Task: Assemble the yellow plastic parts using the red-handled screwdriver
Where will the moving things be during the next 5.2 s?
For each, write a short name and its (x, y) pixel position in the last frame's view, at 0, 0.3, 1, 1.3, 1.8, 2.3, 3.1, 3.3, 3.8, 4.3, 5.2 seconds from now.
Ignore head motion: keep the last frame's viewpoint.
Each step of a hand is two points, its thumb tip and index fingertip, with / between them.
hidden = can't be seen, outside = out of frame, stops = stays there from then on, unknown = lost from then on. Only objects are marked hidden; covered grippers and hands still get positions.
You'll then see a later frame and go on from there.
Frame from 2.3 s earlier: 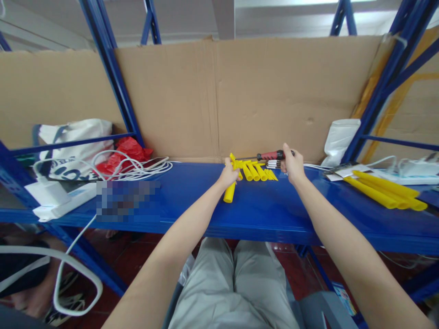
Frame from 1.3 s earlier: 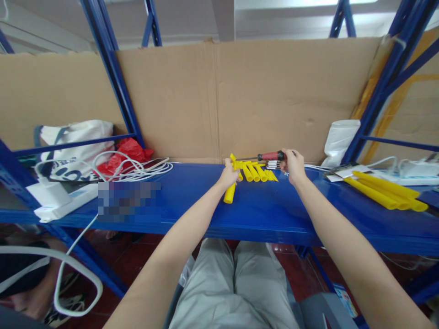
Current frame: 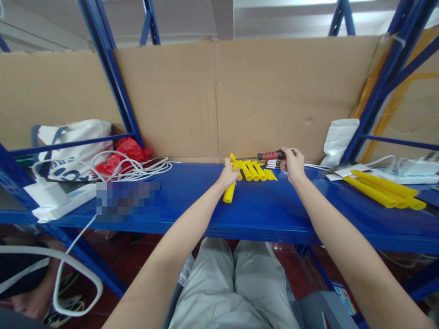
red-handled screwdriver: (270, 155) (271, 155) (270, 154) (270, 155) (270, 155) (269, 156) (270, 165) (260, 172) (249, 184) stops
left hand: (238, 170)/(235, 162) (239, 169)/(235, 161) (239, 170)/(236, 161) (240, 169)/(235, 161) (239, 170)/(235, 161) (239, 170)/(234, 162) (240, 170)/(236, 161) (241, 170)/(238, 161) (249, 176)/(248, 168) (251, 179)/(252, 169) (246, 174)/(246, 164)
right hand: (281, 144)/(285, 151) (283, 143)/(286, 152) (284, 144)/(286, 150) (283, 142)/(285, 151) (283, 140)/(284, 151) (281, 144)/(283, 152) (276, 146)/(280, 156) (261, 160)/(270, 168) (251, 174)/(253, 175) (256, 168)/(257, 169) (275, 162)/(274, 162)

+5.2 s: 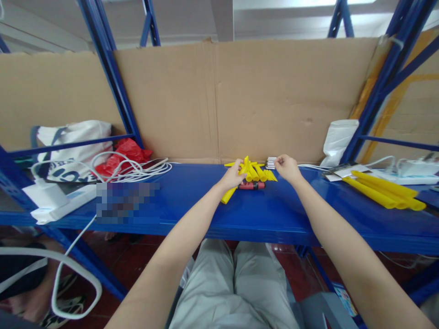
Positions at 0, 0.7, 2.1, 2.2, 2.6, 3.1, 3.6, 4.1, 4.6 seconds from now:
yellow T-shaped scraper handle: (234, 186) (234, 186) (242, 183) (240, 183) (239, 184) (240, 186) (244, 176) (237, 177) (237, 177)
thin metal scraper blade: hidden hidden hidden hidden hidden hidden hidden (274, 156) (297, 173)
left hand: (246, 174)/(246, 164) (246, 175)/(246, 165) (254, 169)/(256, 165) (253, 167)/(253, 163) (248, 168)/(244, 160) (250, 172)/(248, 161) (247, 177)/(259, 171) (241, 177)/(252, 174) (244, 180)/(254, 176)
right hand: (275, 162)/(273, 163) (290, 176)/(289, 176) (256, 167)/(257, 169) (258, 168)/(259, 168) (287, 170)/(286, 167) (289, 167)/(283, 167) (265, 164)/(264, 168) (277, 162)/(276, 165) (297, 173)/(302, 174)

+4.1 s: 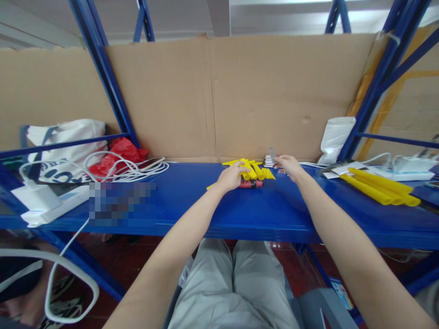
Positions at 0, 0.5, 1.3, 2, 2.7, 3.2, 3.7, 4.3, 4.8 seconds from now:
yellow T-shaped scraper handle: (235, 175) (235, 176) (239, 175) (240, 175) (240, 174) (244, 171) (259, 163) (234, 170) (234, 170)
thin metal scraper blade: (272, 154) (295, 171) hidden hidden hidden hidden hidden hidden hidden
small yellow clamp plate: hidden hidden hidden (277, 164) (268, 172) hidden hidden hidden hidden
left hand: (239, 176)/(250, 172) (242, 179)/(252, 174) (245, 176)/(257, 172) (245, 177)/(256, 172) (245, 176)/(255, 171) (244, 174)/(252, 160) (247, 174)/(257, 162) (231, 172)/(228, 165) (235, 173)/(238, 169)
right hand: (275, 160)/(274, 163) (295, 171)/(300, 172) (271, 165)/(268, 157) (273, 169)/(274, 164) (268, 173)/(267, 172) (252, 167)/(248, 162) (281, 146)/(275, 150) (259, 175)/(253, 174) (258, 175)/(251, 175)

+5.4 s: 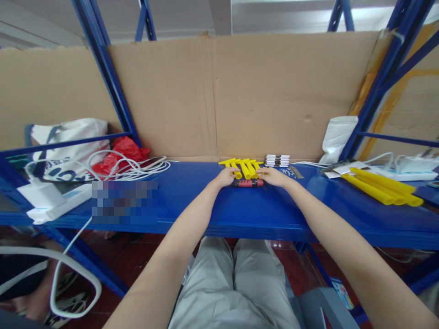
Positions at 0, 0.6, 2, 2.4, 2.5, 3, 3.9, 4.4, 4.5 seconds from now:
yellow scraper with card label: hidden hidden hidden hidden hidden (363, 166) (266, 145) (250, 157) (247, 159)
left hand: (234, 175)/(241, 172) (235, 175)/(241, 172) (245, 173)/(249, 175) (245, 173)/(249, 174) (245, 173)/(250, 174) (245, 173)/(249, 175) (246, 172)/(246, 163) (250, 162)/(251, 153) (249, 161)/(250, 153)

